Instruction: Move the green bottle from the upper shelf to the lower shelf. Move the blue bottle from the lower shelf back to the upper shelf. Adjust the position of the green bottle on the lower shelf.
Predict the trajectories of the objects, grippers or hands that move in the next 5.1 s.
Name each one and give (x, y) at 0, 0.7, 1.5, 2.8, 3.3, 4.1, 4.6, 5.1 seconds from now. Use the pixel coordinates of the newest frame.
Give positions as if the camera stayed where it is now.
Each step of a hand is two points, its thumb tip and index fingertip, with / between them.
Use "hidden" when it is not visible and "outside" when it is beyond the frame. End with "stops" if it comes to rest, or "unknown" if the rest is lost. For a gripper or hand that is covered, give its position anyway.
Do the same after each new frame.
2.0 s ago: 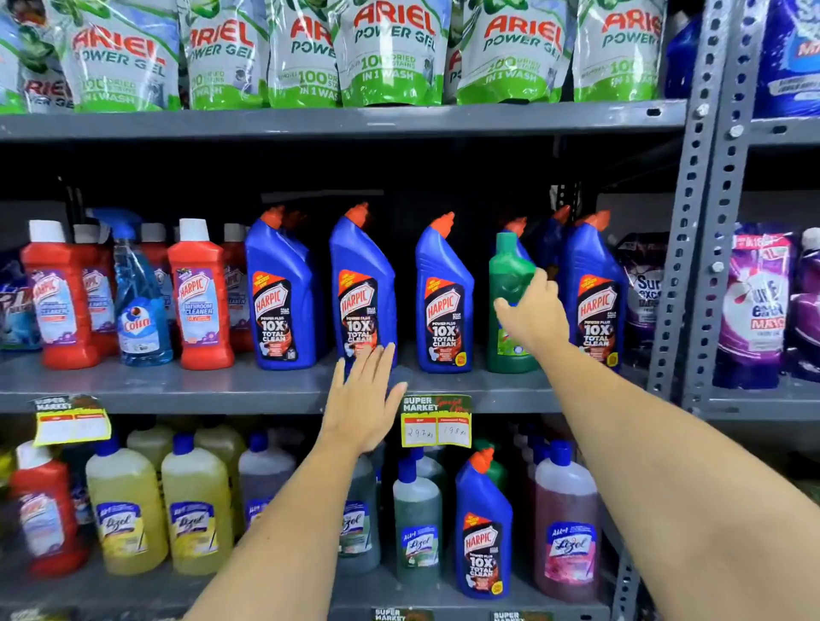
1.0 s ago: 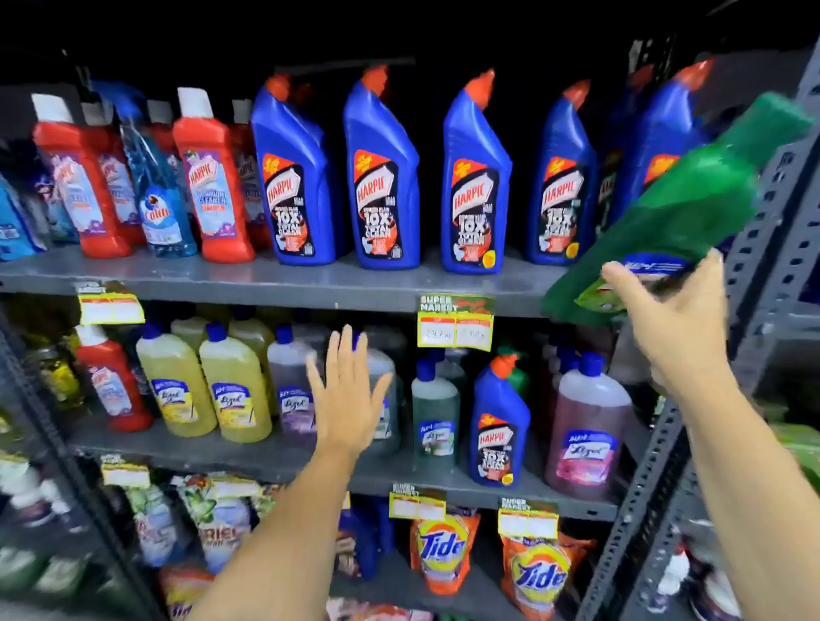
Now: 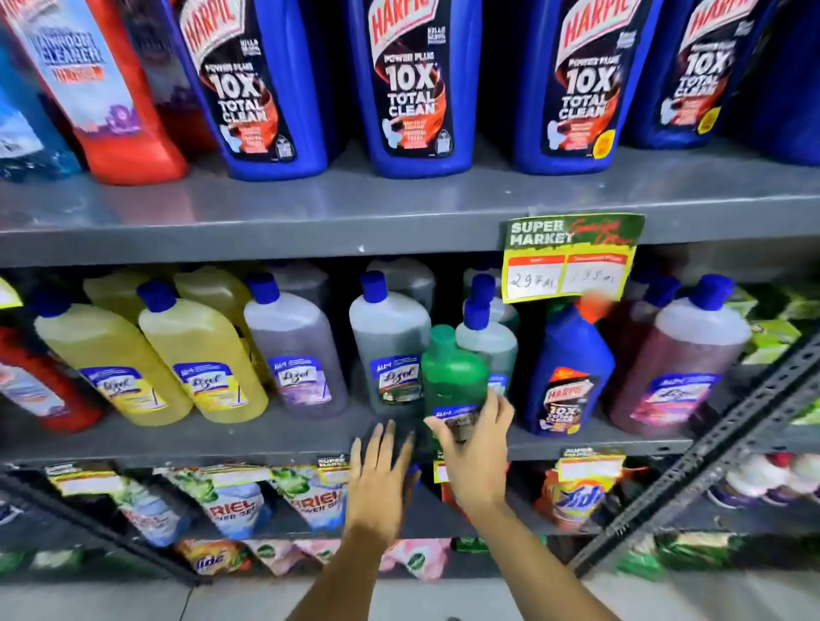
blue Harpic bottle: (569, 369) (569, 369) (640, 384) outside outside outside outside (732, 47)
left hand: (413, 478)/(406, 449) (415, 462)/(407, 446) (450, 349)/(457, 332) (544, 190)/(525, 197) (544, 189)/(524, 192) (537, 189)/(520, 189) (539, 190)/(521, 195) (523, 231)/(515, 180)
right hand: (425, 419)/(482, 387) (544, 404)/(583, 389) (614, 417)/(654, 385) (751, 38)/outside (646, 129)/outside (648, 132)/(794, 42) (652, 125)/(809, 32) (791, 178)/outside

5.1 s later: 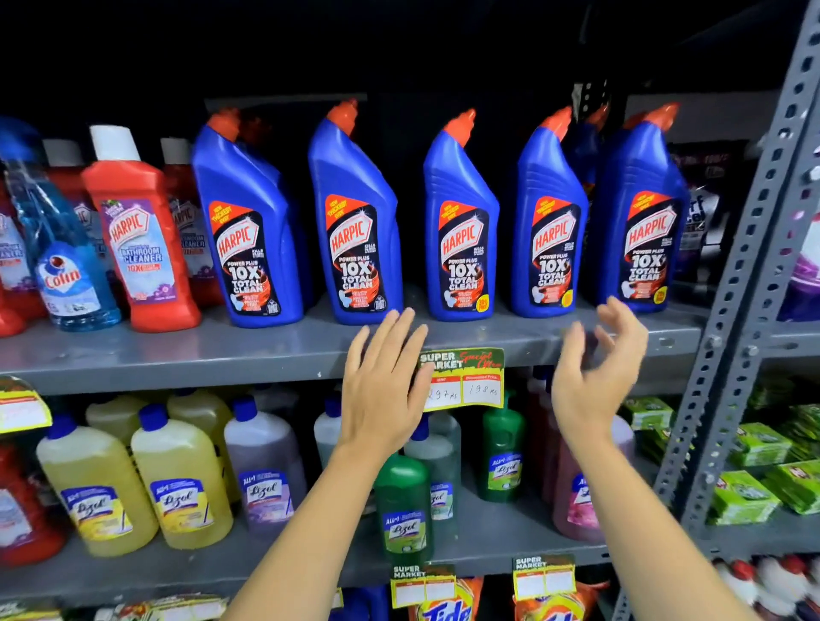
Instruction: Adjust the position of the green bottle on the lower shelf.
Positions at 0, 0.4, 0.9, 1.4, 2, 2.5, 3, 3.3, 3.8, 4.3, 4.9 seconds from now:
green Lizol bottle: (404, 507) (404, 507) (399, 493) (440, 493) (501, 480) (501, 475) (500, 471) (502, 472) (503, 471) (503, 471) (487, 488)
left hand: (424, 360)/(420, 328) (363, 553)/(362, 538) (370, 602)/(362, 558) (376, 594)/(365, 563) (367, 610)/(377, 564) (371, 601)/(377, 558) (371, 596)/(377, 555) (371, 596)/(377, 555) (372, 583)/(378, 552) (372, 586)/(378, 553) (353, 441)/(354, 421)
right hand: (578, 326)/(607, 304) (441, 517)/(448, 497) (359, 529)/(431, 498) (409, 534)/(466, 501) (466, 524)/(515, 491) (468, 520)/(523, 479) (469, 516)/(515, 488) (472, 517)/(515, 487) (473, 517)/(517, 489) (472, 518)/(518, 485) (481, 388)/(492, 359)

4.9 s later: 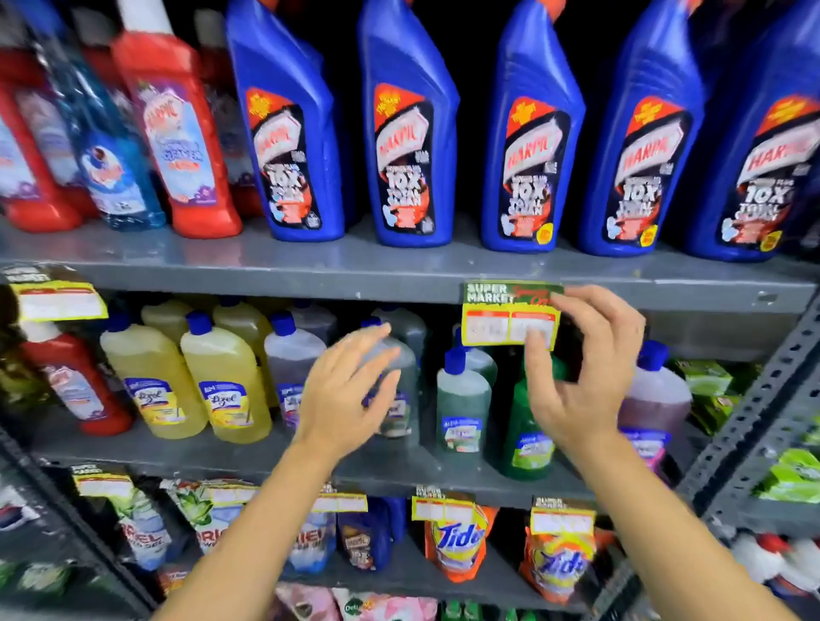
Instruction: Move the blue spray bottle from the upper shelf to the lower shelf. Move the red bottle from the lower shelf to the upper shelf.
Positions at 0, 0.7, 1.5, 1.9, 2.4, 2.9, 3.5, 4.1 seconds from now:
blue Colin spray bottle: (96, 134) (96, 134) (96, 134) (93, 127) outside (69, 377) (150, 394) (168, 392)
left hand: (390, 367)/(393, 348) (88, 243)/(94, 219) outside/(15, 227) outside outside (70, 449)/(95, 420) (122, 479)/(143, 454) (117, 483)/(141, 452)
right hand: (536, 327)/(555, 297) (197, 225)/(208, 185) (80, 154)/(124, 104) (69, 152)/(136, 131) outside/(5, 120) (58, 423)/(92, 380) (135, 423)/(180, 390) (146, 446)/(198, 417)

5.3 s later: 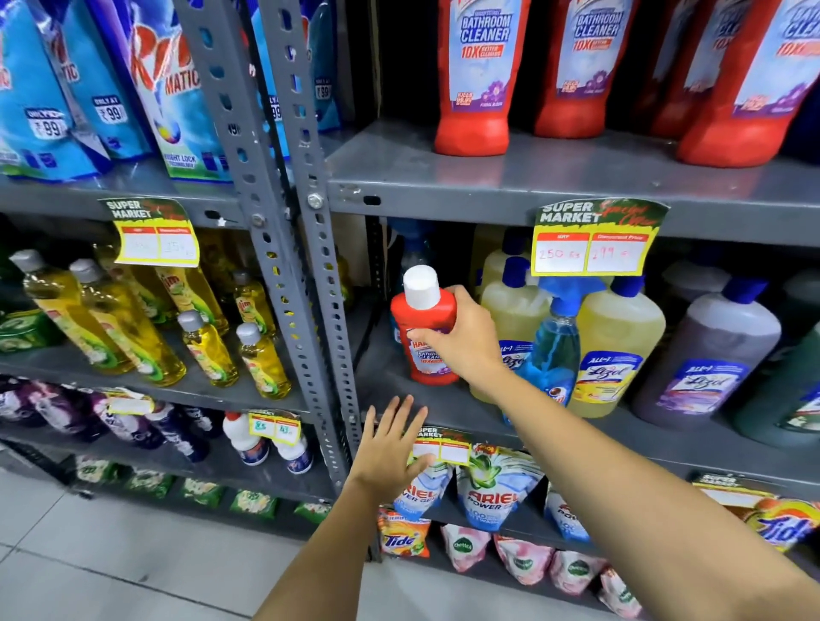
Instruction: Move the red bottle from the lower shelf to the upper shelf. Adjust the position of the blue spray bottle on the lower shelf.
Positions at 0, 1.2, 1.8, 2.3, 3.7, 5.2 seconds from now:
blue Colin spray bottle: (552, 355) (552, 355) (552, 355) (552, 355) (543, 363) (414, 324)
red Harpic bottle: (425, 329) outside (608, 12) (605, 10) (606, 40) (606, 40)
left hand: (431, 450)/(418, 414) (503, 181)/(471, 163) (502, 181)/(467, 161) (500, 182)/(467, 160) (412, 410)/(404, 409) (413, 412)/(410, 400)
right hand: (408, 334)/(436, 299) outside (574, 125)/(609, 85) (573, 147)/(602, 88) (546, 379)/(563, 348) (411, 343)/(435, 317)

